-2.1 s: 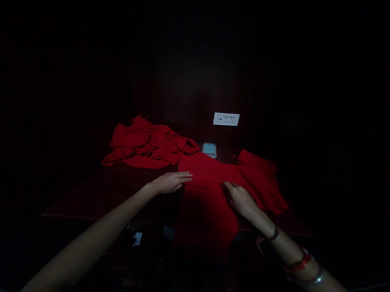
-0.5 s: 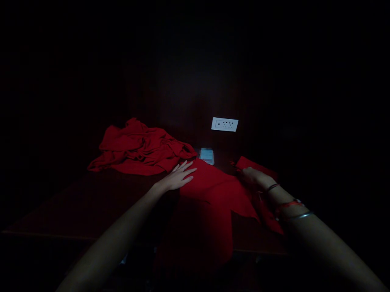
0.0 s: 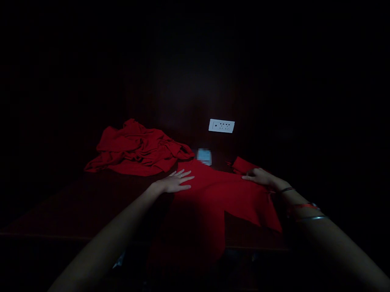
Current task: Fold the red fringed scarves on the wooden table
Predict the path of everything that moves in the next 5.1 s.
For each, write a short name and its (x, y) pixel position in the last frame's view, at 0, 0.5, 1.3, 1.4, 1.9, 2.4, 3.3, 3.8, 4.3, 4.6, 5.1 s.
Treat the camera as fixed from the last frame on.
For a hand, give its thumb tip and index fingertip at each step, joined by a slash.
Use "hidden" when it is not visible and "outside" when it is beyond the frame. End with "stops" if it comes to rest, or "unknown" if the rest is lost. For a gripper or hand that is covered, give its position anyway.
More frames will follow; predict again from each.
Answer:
right hand: (242, 176)/(246, 179) (223, 181)/(222, 171) (209, 194)/(207, 180) (209, 198)/(206, 184) (214, 205)/(208, 200) (213, 202)/(209, 197) (214, 207)/(212, 206) (214, 208)/(208, 209) (211, 200)/(207, 186) (213, 202)/(209, 185) (223, 196)/(223, 182)

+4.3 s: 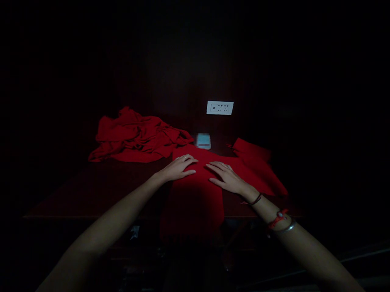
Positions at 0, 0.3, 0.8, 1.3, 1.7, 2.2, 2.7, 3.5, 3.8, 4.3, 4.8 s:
red fringed scarf: (204, 173) (208, 173) (208, 173) (211, 170) (212, 167) (213, 167) (213, 168) (207, 173) stops
left hand: (194, 172)/(197, 164) (194, 180)/(200, 167) (205, 178)/(211, 168) (220, 188)/(227, 178) (219, 182)/(226, 181) (222, 182)/(222, 183) (222, 185)/(225, 187) (219, 185)/(225, 177) (213, 188)/(222, 178) (201, 179)/(205, 168) unknown
right hand: (211, 180)/(206, 168) (213, 182)/(209, 167) (222, 176)/(222, 163) (245, 190)/(239, 186) (244, 191)/(240, 184) (246, 186)/(244, 187) (253, 188)/(252, 192) (232, 187)/(230, 175) unknown

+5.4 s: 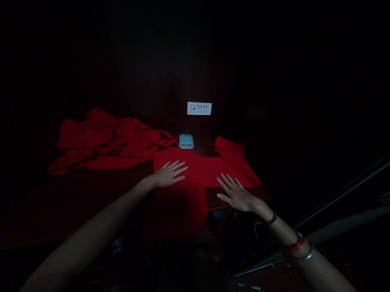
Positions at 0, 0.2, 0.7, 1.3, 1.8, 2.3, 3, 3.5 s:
right hand: (219, 196)/(217, 179) (218, 191)/(222, 175) (211, 188)/(212, 174) (188, 179)/(190, 166) (181, 173)/(185, 160) (200, 169)/(205, 160) (201, 169)/(205, 159) (203, 169)/(208, 160)

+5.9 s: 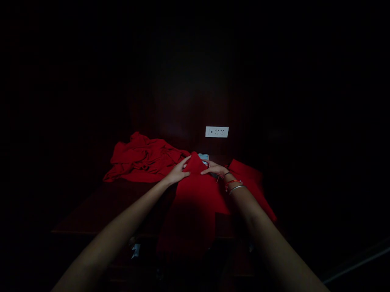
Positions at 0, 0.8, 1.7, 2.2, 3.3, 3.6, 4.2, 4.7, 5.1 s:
red fringed scarf: (201, 189) (203, 188) (202, 191) (206, 192) (256, 197) (240, 177) (237, 176) (221, 185) (216, 191)
left hand: (194, 174)/(191, 156) (192, 169)/(187, 153) (192, 172)/(188, 155) (180, 161)/(182, 159) (234, 192)/(237, 185) (210, 162)/(214, 161) (173, 177)/(170, 174) (135, 155)/(134, 153) (179, 204)/(180, 190)
right hand: (202, 174)/(199, 160) (205, 169)/(209, 142) (204, 163)/(198, 140) (214, 157)/(211, 133) (268, 159)/(262, 143) (264, 152)/(259, 137) (275, 130)/(276, 112) (271, 131)/(266, 118) unknown

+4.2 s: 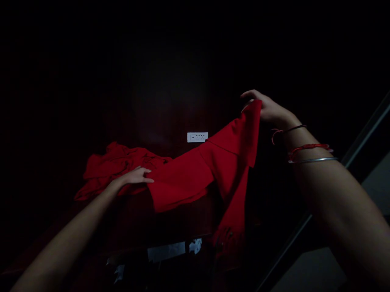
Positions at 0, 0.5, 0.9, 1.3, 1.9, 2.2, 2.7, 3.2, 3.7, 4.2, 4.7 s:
red fringed scarf: (218, 164) (206, 180) (202, 187) (197, 195) (186, 168) (186, 178) (189, 181) (183, 193) (182, 191) (181, 196) (182, 191)
left hand: (154, 180)/(150, 177) (106, 158)/(107, 159) (163, 209)/(164, 195) (201, 164)/(191, 162) (176, 136)/(178, 137) (183, 155)/(180, 145) (184, 167)/(181, 159) (173, 189)/(167, 177) (177, 208)/(188, 196) (166, 211)/(175, 210) (176, 202)/(183, 188)
right hand: (244, 115)/(241, 99) (241, 119)/(236, 108) unknown

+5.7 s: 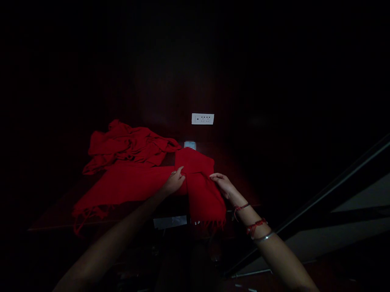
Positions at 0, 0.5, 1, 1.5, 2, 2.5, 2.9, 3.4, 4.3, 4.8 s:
red fringed scarf: (189, 177) (190, 178) (189, 180) (188, 179) (189, 178) (188, 177) (190, 178) (187, 180) (195, 180) (197, 179)
left hand: (186, 178)/(184, 168) (184, 183)/(186, 178) (191, 189)/(183, 172) (187, 178)/(183, 168) unknown
right hand: (212, 178)/(211, 177) (217, 184)/(212, 182) (218, 175)/(216, 166) (208, 172)/(213, 164) (209, 158)/(212, 151) (209, 161)/(212, 153) (197, 167)/(200, 156) (197, 161)/(193, 154) (224, 173)/(220, 164) (230, 174)/(239, 167)

